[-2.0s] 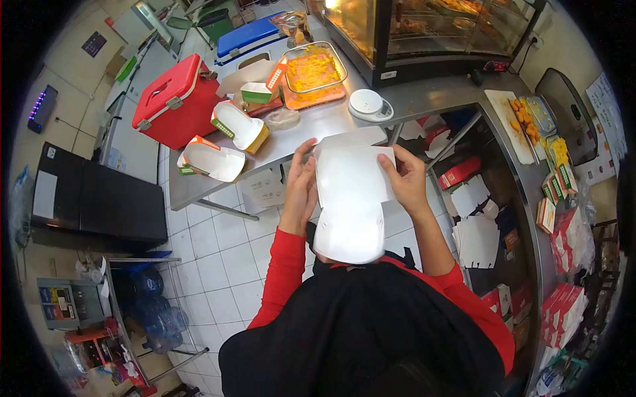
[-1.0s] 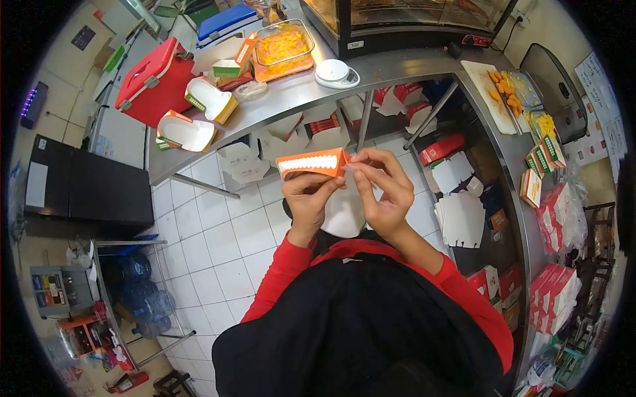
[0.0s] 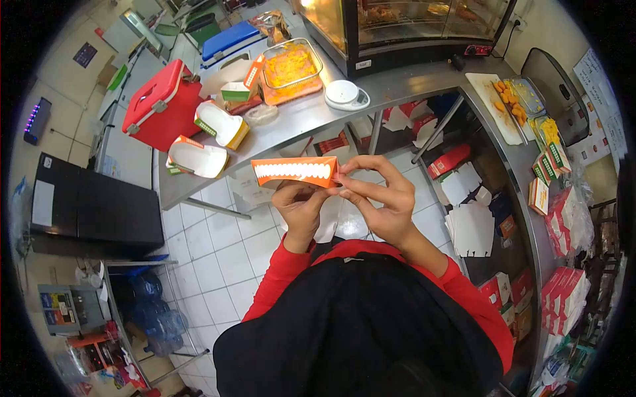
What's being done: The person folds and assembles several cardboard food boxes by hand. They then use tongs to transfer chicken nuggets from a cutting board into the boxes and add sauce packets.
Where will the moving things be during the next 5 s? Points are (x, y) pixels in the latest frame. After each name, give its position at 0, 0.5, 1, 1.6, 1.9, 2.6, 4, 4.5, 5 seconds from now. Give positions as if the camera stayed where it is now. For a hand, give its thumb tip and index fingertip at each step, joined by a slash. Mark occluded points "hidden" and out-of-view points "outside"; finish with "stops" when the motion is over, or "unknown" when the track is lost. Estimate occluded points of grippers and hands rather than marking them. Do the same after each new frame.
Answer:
white, orange and green cardboard food box: (308, 179) (320, 152) (268, 168) (220, 136) (219, 124) (257, 110) (284, 108) (428, 77) (469, 119)
black-handled metal tongs: hidden hidden hidden hidden hidden hidden hidden (469, 80) (515, 159)
left hand: (326, 183)/(319, 178) (335, 155)/(337, 144) (254, 139)/(247, 128) (207, 114)/(209, 130) (208, 103)/(215, 117) (210, 105)/(212, 97) (277, 133)/(288, 118) (422, 86)/(435, 70) (466, 104)/(473, 120)
right hand: (345, 190)/(342, 179) (340, 149)/(346, 117) (276, 140)/(283, 126) (229, 118)/(232, 114) (230, 103)/(235, 100) (265, 103)/(264, 99) unknown

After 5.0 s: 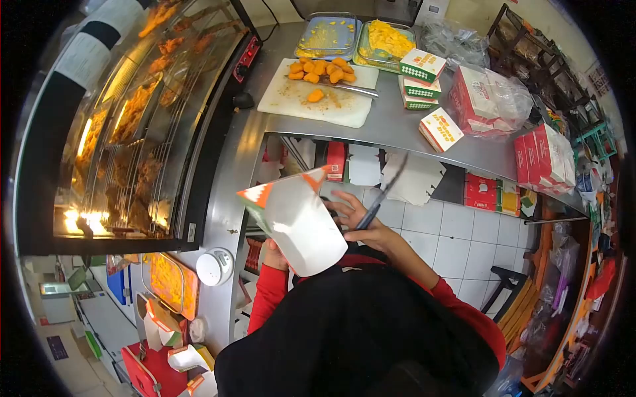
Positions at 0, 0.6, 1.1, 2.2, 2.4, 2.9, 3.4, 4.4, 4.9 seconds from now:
white, orange and green cardboard food box: (295, 220) (276, 156) (267, 105) (274, 95) (265, 99) (272, 93) (259, 90) (256, 80) (255, 83)
black-handled metal tongs: (378, 200) (317, 108) (323, 98) (315, 74) (319, 73) (318, 68) (318, 75) (308, 50) (303, 57)
golden chicken nugget: (315, 96) (315, 96) (317, 93) (289, 106) (281, 110) (290, 101) (275, 101) (272, 94) hidden
golden chicken nugget: hidden hidden (308, 73) (308, 73) (308, 73) (308, 73) (306, 75) (259, 95) hidden
left hand: (275, 231)/(301, 197) (240, 143)/(259, 140) (267, 114)/(259, 102) (265, 88)/(268, 93) (251, 92)/(255, 94) (261, 87)/(267, 93) (255, 85)/(249, 85) (244, 88)/(237, 86) (235, 329)/(234, 333)
right hand: (346, 240)/(333, 192) (318, 116)/(327, 116) (319, 112)/(342, 100) (321, 85)/(333, 63) (328, 86)/(336, 67) (322, 79)/(336, 64) (323, 88)/(332, 71) (323, 55)/(315, 40) (322, 53)/(303, 42)

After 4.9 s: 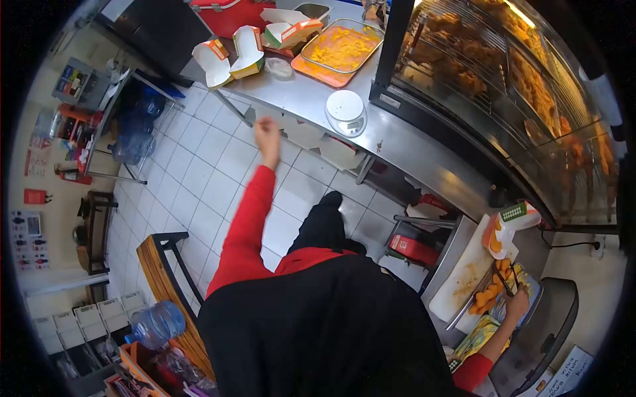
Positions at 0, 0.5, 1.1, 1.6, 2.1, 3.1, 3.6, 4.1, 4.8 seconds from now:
white, orange and green cardboard food box: (247, 53) (249, 51) (361, 78) (498, 283) (488, 281) (485, 281) (486, 281) (484, 286) (482, 278)
black-handled metal tongs: (510, 278) (510, 283) (510, 304) (502, 342) (499, 342) (482, 326) (475, 312) (471, 310) (468, 306)
pair of golden chicken nuggets: hidden hidden (514, 278) (509, 314) (466, 267) (468, 273) (469, 272) (468, 273) (466, 267)
golden chicken nugget: hidden hidden hidden hidden hidden (484, 312) (484, 299) (469, 293) (463, 284)
left hand: (275, 121)/(271, 118) (257, 76)/(250, 77) (320, 103)/(317, 91) (473, 266)/(477, 256) (464, 264)/(469, 259) (450, 291)/(472, 255) (452, 294)/(474, 257) (449, 296)/(476, 262) (453, 277)/(466, 253)
right hand: (504, 297)/(522, 285) (507, 298)/(519, 291) (497, 314)/(511, 318) (484, 355)/(499, 359) (478, 349)/(491, 357) (470, 329)/(468, 343) (462, 320)/(468, 326) (458, 324)/(475, 326) (455, 319)/(473, 321)

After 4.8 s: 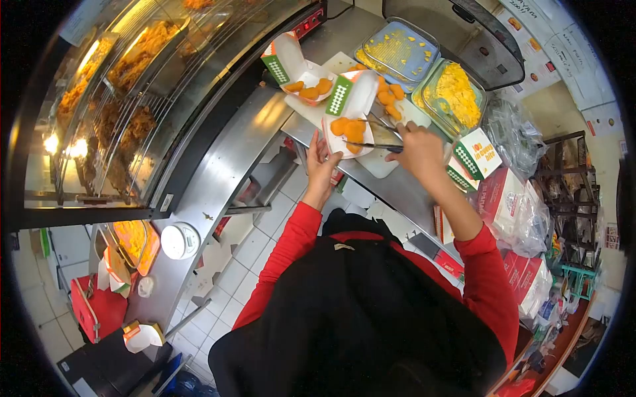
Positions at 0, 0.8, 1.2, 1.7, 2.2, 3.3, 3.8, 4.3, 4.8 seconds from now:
white, orange and green cardboard food box: (350, 114) (253, 111) (245, 107) stops
white, orange and green cardboard food box: (143, 336) (143, 336) (143, 336) (140, 338) (154, 344) (293, 151) (312, 126) (298, 134) (308, 128)
black-handled metal tongs: (380, 137) (381, 115) (391, 117) (402, 119) (393, 121) (407, 114) (404, 111) (360, 114) (402, 106)
pair of golden chicken nuggets: (341, 127) (257, 122) (258, 111) stops
golden chicken nugget: (355, 139) (265, 134) hidden hidden hidden hidden hidden hidden hidden
golden chicken nugget: hidden hidden hidden hidden hidden (343, 106) (343, 106) (341, 107) (318, 139)
left hand: (341, 155)/(317, 133) (263, 149)/(254, 139) (240, 179)/(227, 177) (157, 340)/(169, 346) (172, 342)/(169, 340) (286, 168)/(280, 156) (313, 145)/(297, 140) (302, 152)/(284, 152) (310, 146)/(298, 142)
right hand: (393, 157)/(402, 130) (388, 140)/(413, 117) (392, 142)/(422, 135) (395, 132)/(423, 130) (383, 140)/(421, 142) (401, 131)/(421, 129) (400, 125)/(420, 125) (364, 133)/(377, 114) (396, 125)/(416, 118)

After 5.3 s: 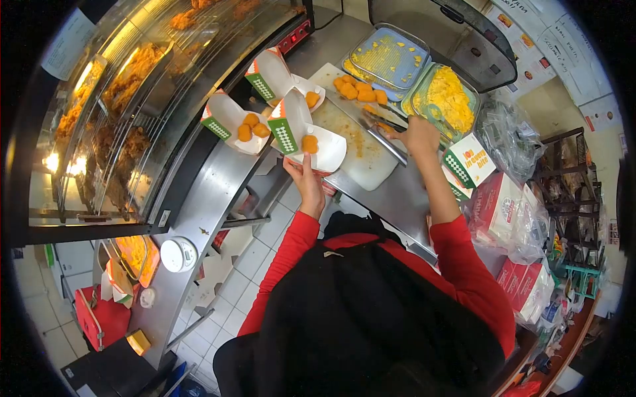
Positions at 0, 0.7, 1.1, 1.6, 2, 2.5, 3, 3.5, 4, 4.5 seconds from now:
white, orange and green cardboard food box: (306, 134) (310, 133) (313, 136) (321, 122) stops
white, orange and green cardboard food box: (138, 342) (138, 342) (138, 342) (138, 342) (138, 342) (138, 342) (136, 343) (164, 316) (228, 258) (346, 221)
black-handled metal tongs: (388, 117) (403, 131) (403, 125) (393, 125) (391, 118) (368, 105) (395, 124) (372, 153) (374, 111) (393, 104)
golden chicken nugget: (310, 144) (314, 144) (318, 145) (327, 128) stops
golden chicken nugget: (372, 110) (335, 151) (335, 152) (343, 137) stops
golden chicken nugget: (383, 119) (383, 119) (383, 119) (383, 119) (375, 104) hidden hidden hidden (319, 139) (319, 139)
left hand: (305, 153)/(291, 149) (305, 152)/(295, 148) (310, 156)/(300, 154) (317, 146)/(302, 143) (301, 165)/(287, 157) (182, 296)/(176, 300) (130, 339)/(134, 340) (117, 285)/(114, 287) (222, 279)/(212, 266) (297, 231)/(312, 196)
right hand: (390, 135)/(412, 130) (401, 151)/(422, 140) (405, 143)/(423, 141) (391, 145)/(413, 139) (391, 140)/(411, 126) (365, 134)/(389, 109) (383, 142)/(415, 137) (358, 175)/(396, 183) (376, 123)/(405, 118) (391, 119)/(408, 112)

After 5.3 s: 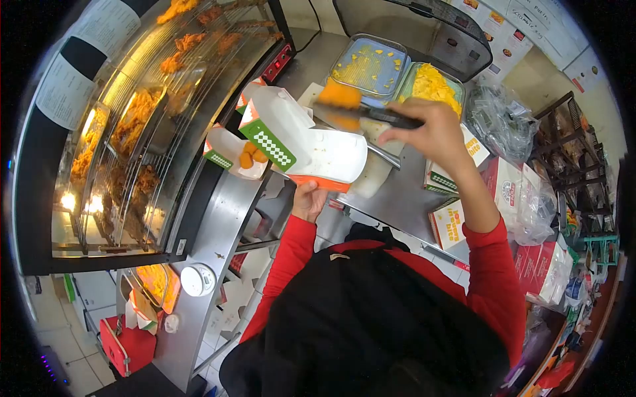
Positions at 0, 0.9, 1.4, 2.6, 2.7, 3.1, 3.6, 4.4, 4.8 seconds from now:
white, orange and green cardboard food box: (301, 142) (240, 214) (243, 214) (231, 214) (222, 219) (206, 211) stops
white, orange and green cardboard food box: (142, 312) (142, 312) (142, 312) (142, 312) (142, 312) (142, 312) (144, 312) (249, 302) (291, 241)
black-handled metal tongs: (370, 113) (352, 95) (358, 101) (269, 198) (268, 199) (267, 220) (247, 241) (241, 262) (327, 185)
pair of golden chicken nuggets: (340, 101) (265, 215) (264, 213) (243, 210) (233, 217) (211, 208) stops
golden chicken nugget: hidden (343, 94) (344, 99) (251, 219) (256, 222) (222, 204) hidden hidden hidden
left hand: (312, 184)/(313, 155) (244, 245)/(251, 205) (246, 239)/(251, 215) (248, 234)/(231, 220) (236, 234)/(221, 225) (217, 235)/(215, 237) (142, 314)/(149, 310) (236, 293)/(241, 288) (273, 265)/(276, 240)
right hand: (383, 142)/(393, 110) (378, 97)/(379, 92) (371, 116)/(381, 98) (293, 213)/(288, 173) (287, 213)/(281, 173) (280, 236)/(278, 203) (258, 258)/(257, 230) (260, 283)/(255, 250) (327, 222)/(325, 197)

